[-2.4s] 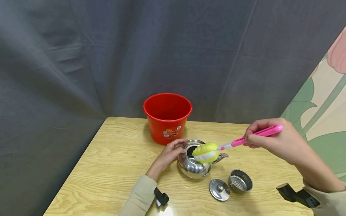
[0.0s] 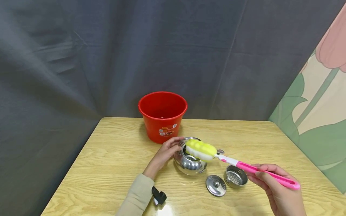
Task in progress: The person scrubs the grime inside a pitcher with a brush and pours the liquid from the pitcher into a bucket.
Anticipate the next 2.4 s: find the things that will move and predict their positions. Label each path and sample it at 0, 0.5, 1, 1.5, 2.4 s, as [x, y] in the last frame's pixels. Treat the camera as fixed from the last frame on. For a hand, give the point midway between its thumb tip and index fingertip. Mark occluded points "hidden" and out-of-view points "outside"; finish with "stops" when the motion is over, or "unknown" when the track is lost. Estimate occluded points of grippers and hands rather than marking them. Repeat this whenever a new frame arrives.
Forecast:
yellow sponge brush with pink handle: [236, 163] [249, 161] [271, 163] [278, 166] [274, 171]
right hand: [260, 169] [276, 176] [297, 181] [303, 184] [296, 182]

